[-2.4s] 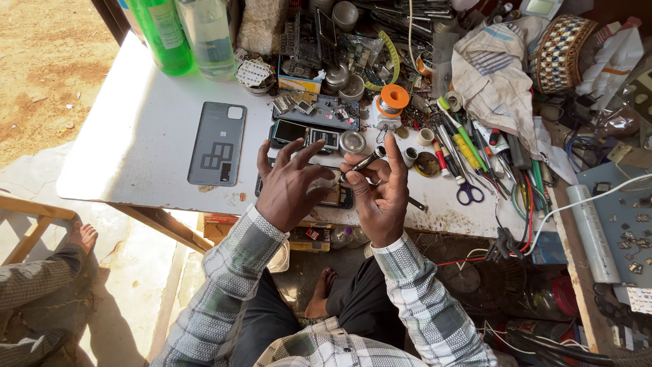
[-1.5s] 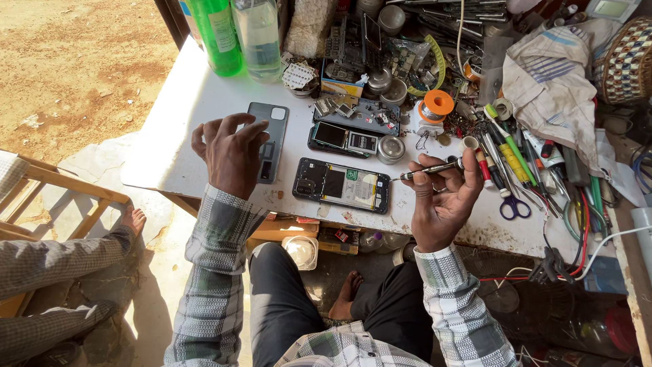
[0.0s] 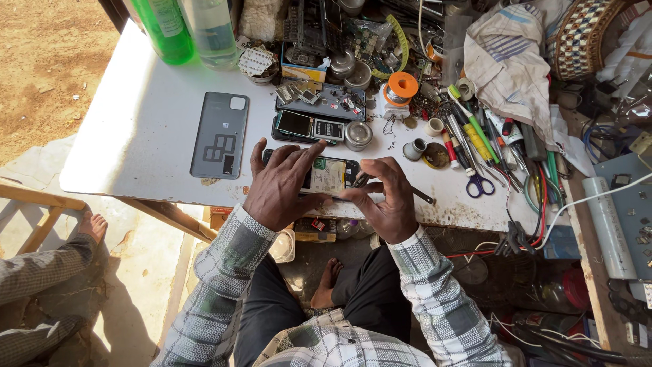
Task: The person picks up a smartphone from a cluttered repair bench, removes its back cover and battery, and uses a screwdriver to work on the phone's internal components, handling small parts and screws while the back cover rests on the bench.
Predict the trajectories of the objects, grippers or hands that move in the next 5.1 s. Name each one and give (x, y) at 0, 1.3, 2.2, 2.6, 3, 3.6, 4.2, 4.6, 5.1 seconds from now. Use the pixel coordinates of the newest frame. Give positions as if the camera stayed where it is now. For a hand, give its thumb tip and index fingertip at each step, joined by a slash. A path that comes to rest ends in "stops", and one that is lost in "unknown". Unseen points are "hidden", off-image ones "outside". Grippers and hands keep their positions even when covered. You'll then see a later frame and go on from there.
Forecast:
black precision screwdriver: (362, 178) (361, 178) (361, 179) (369, 172) (364, 180) (364, 174) (379, 171) (393, 167) (398, 163)
left hand: (330, 205)/(320, 140) (329, 205)/(317, 138) (329, 205)/(313, 131) (329, 205)/(333, 151) (333, 203)/(342, 184) (333, 204)/(345, 184) (336, 205)/(345, 194) (344, 200)/(343, 195) (342, 203)/(344, 194)
right hand: (347, 195)/(364, 161) (349, 190)/(362, 156) (363, 182)/(366, 152) (360, 183)/(365, 152) (345, 187)/(355, 157) (362, 189)/(366, 152) (375, 180)/(422, 138) (387, 175)/(436, 135) (392, 172)/(438, 134)

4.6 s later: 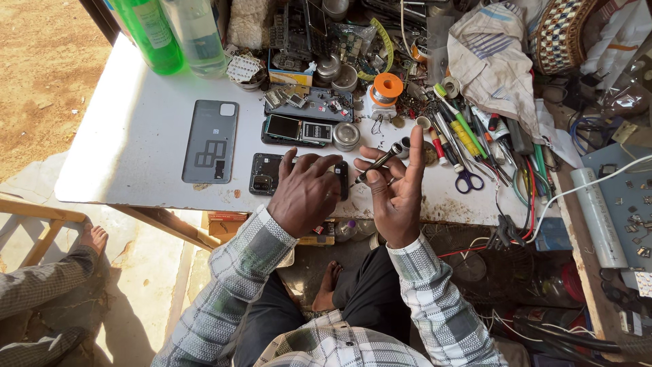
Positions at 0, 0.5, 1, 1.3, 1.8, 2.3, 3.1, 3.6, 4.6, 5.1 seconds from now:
black precision screwdriver: (378, 163) (383, 159) (378, 158) (380, 159) (367, 149) (358, 148) stops
left hand: (333, 199)/(333, 194) (332, 202)/(333, 193) (330, 198)/(330, 195) (330, 197)/(328, 193) (331, 199)/(328, 190) (329, 194)/(324, 187) (328, 187)/(325, 173) (328, 188)/(324, 178) (309, 170)/(304, 165) (202, 140)/(190, 122)
right hand: (372, 171)/(418, 131) (378, 168)/(421, 129) (373, 165)/(411, 127) (374, 166)/(411, 128) (359, 158)/(391, 118) (348, 157)/(373, 118) (347, 161)/(361, 126) (344, 161)/(355, 127) (341, 157)/(350, 134) (336, 154)/(344, 130)

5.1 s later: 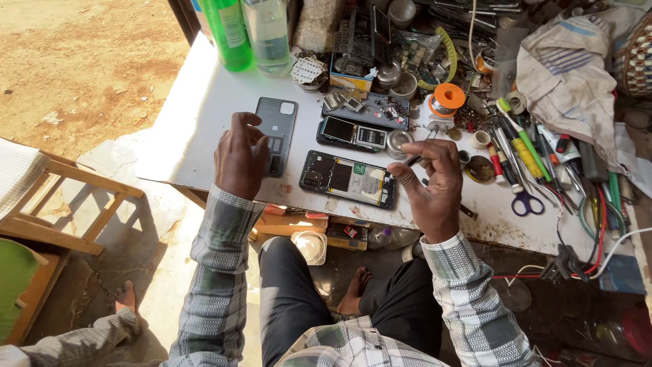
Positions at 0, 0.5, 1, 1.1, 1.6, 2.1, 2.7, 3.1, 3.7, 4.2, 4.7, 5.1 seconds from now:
black precision screwdriver: (412, 161) (409, 163) (412, 156) (406, 161) (404, 162) (411, 167) (439, 170) (436, 168) (432, 167) (434, 166) (450, 167) (454, 167)
left hand: (264, 138)/(255, 121) (320, 162)/(315, 143) (377, 193)/(380, 151) (377, 193)/(379, 151) (376, 194)/(380, 165) (376, 195)/(382, 176) (382, 176)/(376, 177) (385, 185)/(380, 180) (354, 169)/(350, 164) (274, 137)/(272, 135) (387, 183)/(383, 181) (397, 185)/(390, 178)
right hand: (392, 164)/(403, 141) (390, 163)/(403, 140) (396, 160)/(407, 138) (407, 164)/(414, 132) (404, 171)/(410, 138) (410, 170)/(457, 132) (434, 175)/(483, 142) (427, 176)/(474, 141) (426, 173)/(476, 139) (426, 172)/(478, 136) (446, 170)/(503, 145) (449, 171)/(500, 144)

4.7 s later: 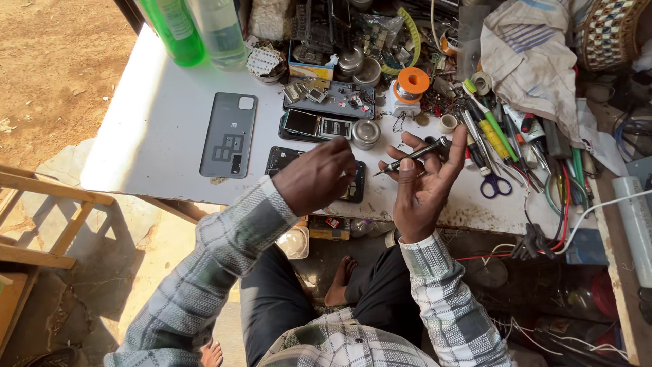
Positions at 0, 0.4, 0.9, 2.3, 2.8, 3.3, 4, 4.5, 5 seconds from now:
left hand: (352, 176)/(348, 174) (365, 176)/(357, 169) (363, 176)/(352, 175) (242, 119)/(238, 113) (332, 177)/(335, 159) (357, 153)/(358, 148) (366, 167)/(360, 162) (357, 166)/(361, 147) (362, 169)/(361, 157)
right hand: (408, 159)/(462, 129) (411, 160)/(460, 129) (407, 161)/(457, 129) (404, 159)/(451, 125) (406, 160)/(452, 130) (406, 162)/(448, 134) stops

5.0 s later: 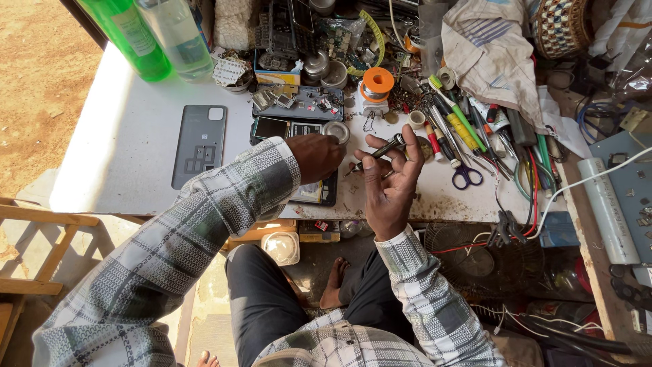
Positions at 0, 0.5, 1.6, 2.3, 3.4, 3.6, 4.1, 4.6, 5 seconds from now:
black precision screwdriver: (378, 153) (380, 154) (375, 156) (377, 151) (334, 139) (332, 141) (326, 143) stops
opened black smartphone: (291, 182) (291, 182) (291, 182) (310, 184) (341, 184) stops
left hand: (335, 170)/(334, 158) (338, 173)/(339, 162) (266, 215)/(258, 198) (295, 209)/(242, 165) (301, 216)/(279, 130) stops
right hand: (369, 160)/(406, 128) (369, 160)/(409, 129) (365, 163)/(404, 134) (365, 158)/(406, 128) (327, 149)/(344, 114) (325, 152)/(340, 116) (315, 156)/(328, 119) (323, 152)/(334, 119) (329, 150)/(330, 123)

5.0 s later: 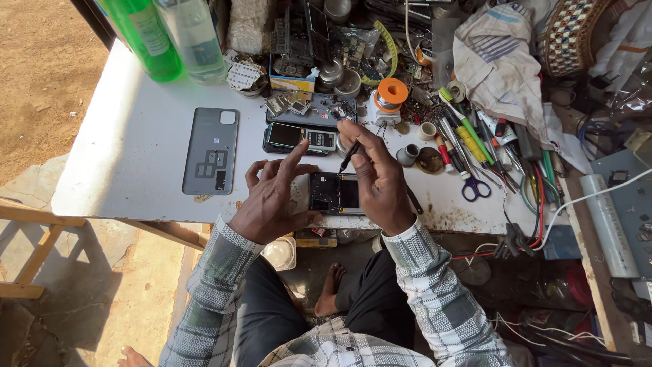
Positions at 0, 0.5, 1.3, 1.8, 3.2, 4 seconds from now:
black precision screwdriver: (348, 156) (351, 154) (350, 153) (349, 151) (375, 147) (375, 147)
left hand: (317, 226)/(301, 141) (318, 226)/(302, 143) (321, 225)/(303, 142) (332, 190)/(330, 160) (341, 168)/(337, 166) (340, 173)/(334, 161)
right hand: (353, 161)/(354, 134) (350, 165)/(351, 135) (353, 154)/(353, 126) (348, 163)/(350, 133) (370, 152)/(416, 114) (367, 154)/(411, 115)

